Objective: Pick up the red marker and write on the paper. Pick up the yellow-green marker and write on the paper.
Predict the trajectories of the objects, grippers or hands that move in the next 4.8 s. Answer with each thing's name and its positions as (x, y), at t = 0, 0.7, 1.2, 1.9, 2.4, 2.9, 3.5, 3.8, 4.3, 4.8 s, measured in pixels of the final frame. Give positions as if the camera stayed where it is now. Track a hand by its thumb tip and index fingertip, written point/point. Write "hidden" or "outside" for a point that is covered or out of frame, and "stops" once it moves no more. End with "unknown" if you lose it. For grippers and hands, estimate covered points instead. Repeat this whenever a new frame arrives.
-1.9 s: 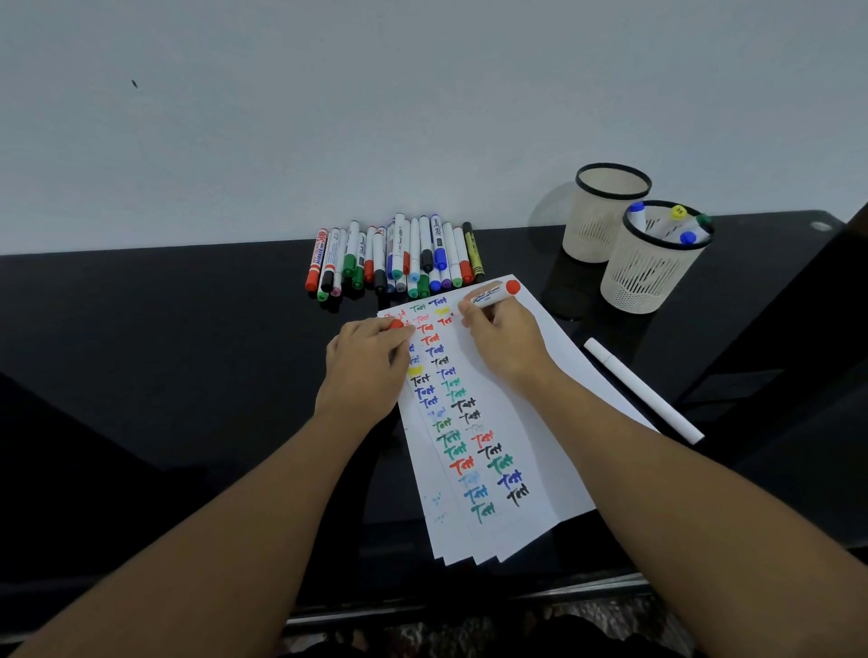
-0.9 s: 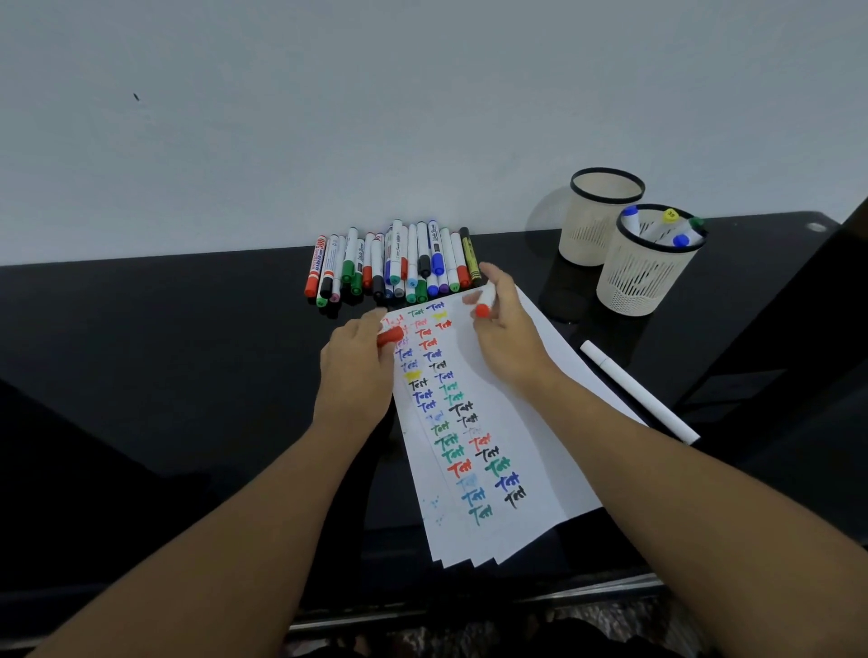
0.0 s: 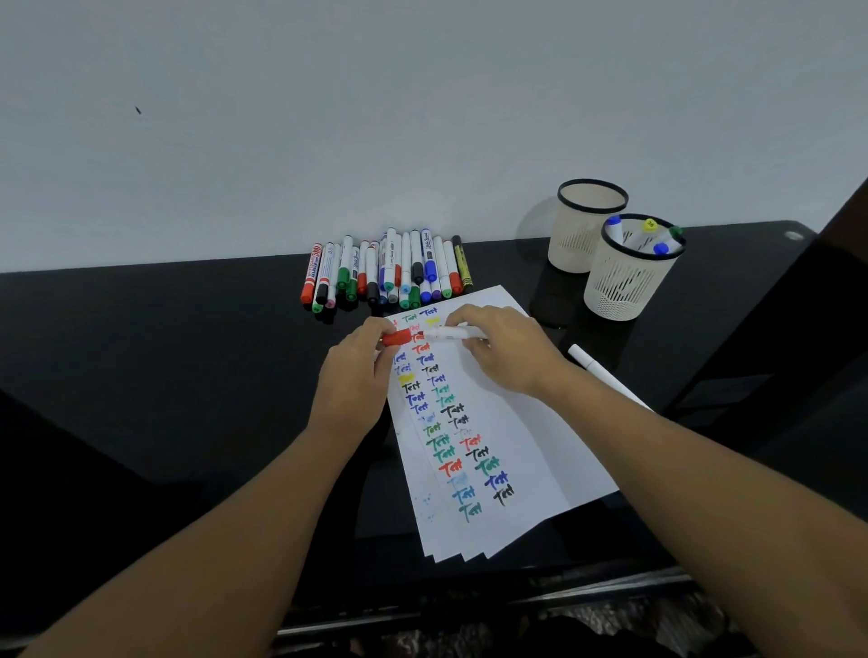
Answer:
white marker with red cap: (448, 334) (437, 347) (439, 337) (457, 302) (520, 289) (646, 197) (663, 215) (660, 224) (656, 240) (656, 240)
left hand: (391, 346)/(393, 332) (410, 355)/(399, 328) (420, 363)/(398, 342) (433, 369)/(406, 338) (445, 381)/(421, 345) (446, 384)/(421, 346) (447, 384)/(422, 345) (448, 383)/(422, 343) (427, 367)/(397, 336) (426, 363)/(400, 338)
right hand: (466, 337)/(448, 324) (430, 345)/(420, 312) (446, 336)/(418, 310) (471, 331)/(435, 308) (506, 297)/(506, 305) (629, 196)/(646, 195) (640, 204)/(651, 232) (651, 190)/(676, 173) (503, 298)/(498, 289) (466, 304)/(462, 274)

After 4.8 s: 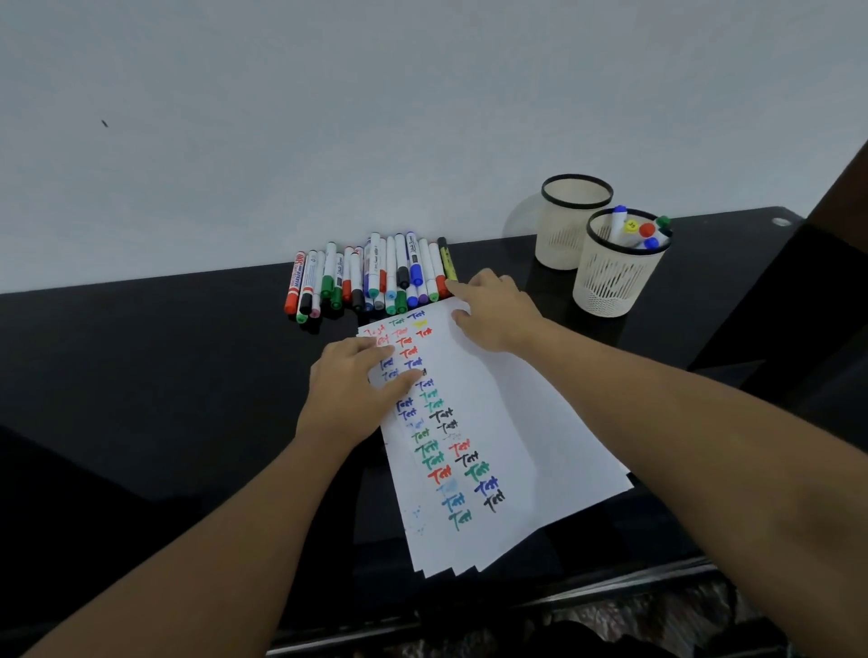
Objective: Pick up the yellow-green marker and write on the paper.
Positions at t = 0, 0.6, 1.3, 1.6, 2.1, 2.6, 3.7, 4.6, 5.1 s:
yellow-green marker with black cap: (448, 263) (455, 267) (430, 337) (437, 348) (414, 356) (448, 320) (473, 322) stops
left hand: (414, 370)/(387, 345) (414, 368)/(387, 342) (391, 354)/(376, 304) (391, 360)/(391, 343) (400, 368)/(400, 347) (389, 362)/(379, 353) (403, 364)/(388, 333) (410, 365)/(386, 333) (411, 365)/(387, 333)
right hand: (454, 308)/(449, 277) (457, 296)/(457, 282) (475, 330)/(458, 326) (456, 346)/(452, 330) (412, 354)/(417, 356) (459, 329)/(433, 303) (435, 326)/(439, 333) (437, 327)/(438, 336) (435, 327)/(435, 344)

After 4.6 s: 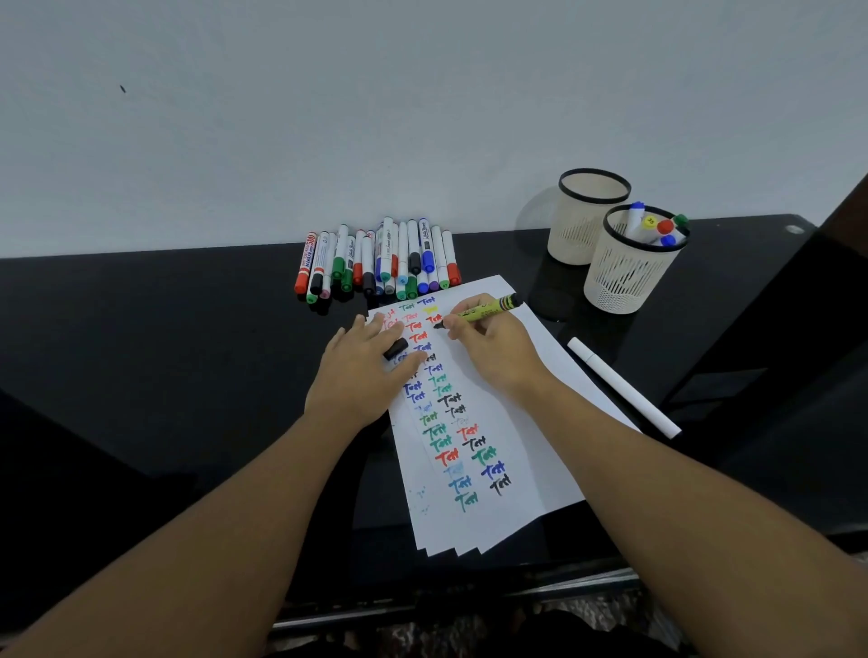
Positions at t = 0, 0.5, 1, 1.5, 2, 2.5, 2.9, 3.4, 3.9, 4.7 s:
right hand: (448, 313)/(448, 322) (446, 314)/(445, 331) (450, 315)/(450, 324) (453, 312)/(453, 324) (457, 311)/(456, 322) (455, 311)/(455, 321) (458, 310)/(456, 320) (470, 298)/(469, 305) (452, 310)/(447, 328) (462, 306)/(456, 321)

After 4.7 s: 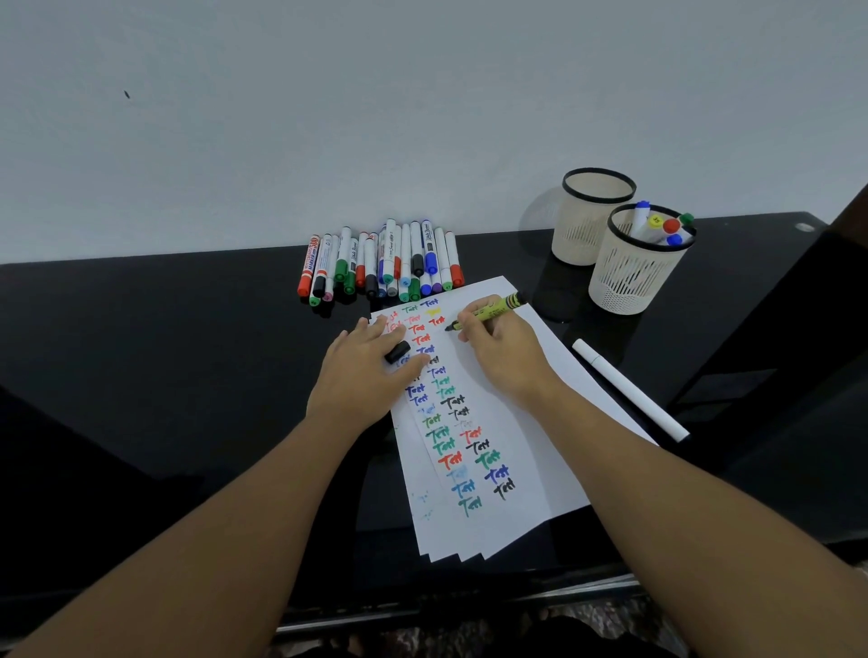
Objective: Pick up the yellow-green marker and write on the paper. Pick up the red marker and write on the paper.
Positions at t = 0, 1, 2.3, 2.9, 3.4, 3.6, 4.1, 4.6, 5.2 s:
yellow-green marker with black cap: (488, 311) (471, 314) (445, 348) (463, 326) (500, 307) (584, 318) (640, 364) hidden hidden
left hand: (423, 354)/(399, 321) (398, 348)/(399, 332) (407, 354)/(391, 314) (430, 369)/(405, 339) (437, 375)/(406, 341) (436, 375)/(407, 340) (436, 375)/(408, 340) (435, 373)/(405, 336) (422, 358)/(401, 334)
right hand: (464, 308)/(459, 323) (481, 331)/(470, 275) (442, 346)/(426, 314) (461, 331)/(436, 292) (498, 324)/(486, 268) (566, 320)/(570, 305) (619, 355)/(607, 353) (594, 335)/(586, 324) (461, 298)/(456, 261)

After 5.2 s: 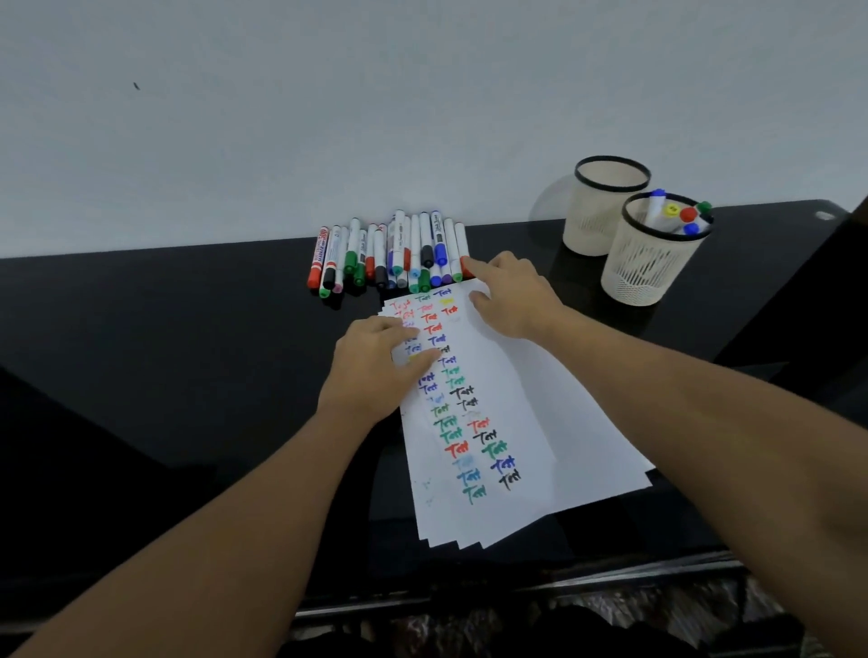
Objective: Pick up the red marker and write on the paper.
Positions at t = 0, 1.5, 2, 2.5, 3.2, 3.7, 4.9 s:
white marker with red cap: (462, 248) (461, 273) (455, 319) (449, 331) (493, 268) (503, 301) (488, 305)
left hand: (432, 349)/(411, 326) (432, 347)/(407, 313) (428, 342)/(411, 308) (421, 344)/(418, 324) (415, 338)/(420, 312) (434, 346)/(422, 310) (442, 351)/(423, 311)
right hand: (471, 289)/(466, 252) (461, 280)/(443, 240) (455, 322)/(457, 314) (445, 331)/(438, 306) (475, 273)/(478, 278) (472, 300)/(478, 298) (463, 308)/(462, 319)

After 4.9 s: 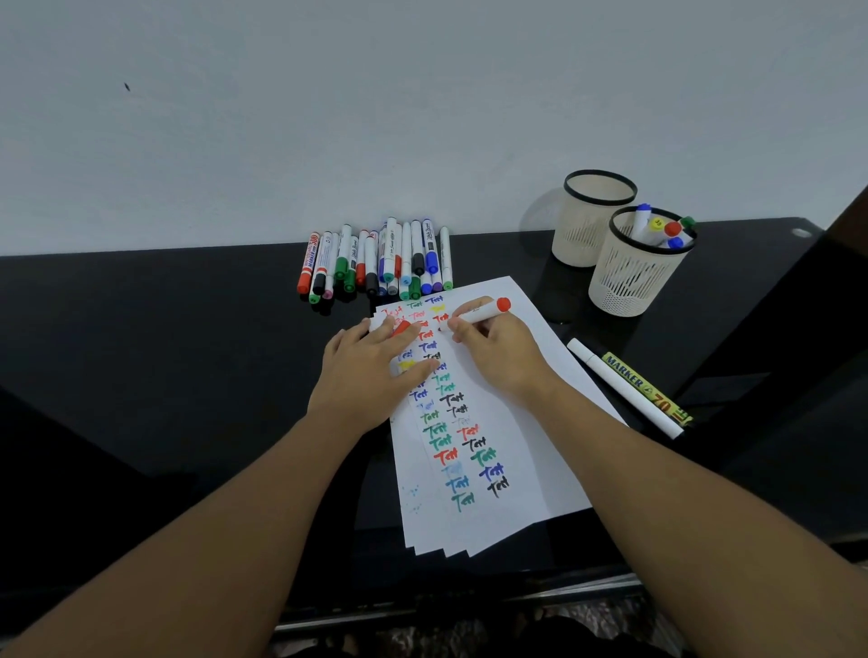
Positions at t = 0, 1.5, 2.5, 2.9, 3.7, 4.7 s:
white marker with red cap: (477, 313) (492, 308) (478, 305) (467, 302) (454, 333) (468, 327)
left hand: (431, 359)/(413, 318) (433, 359)/(411, 317) (389, 343)/(392, 329) (386, 340)/(391, 325) (391, 340)/(396, 320) (426, 361)/(406, 336)
right hand: (453, 316)/(452, 327) (468, 309)/(466, 327) (475, 325)/(471, 278) (459, 312)/(469, 276) (464, 338)/(452, 321) (458, 330)/(440, 298)

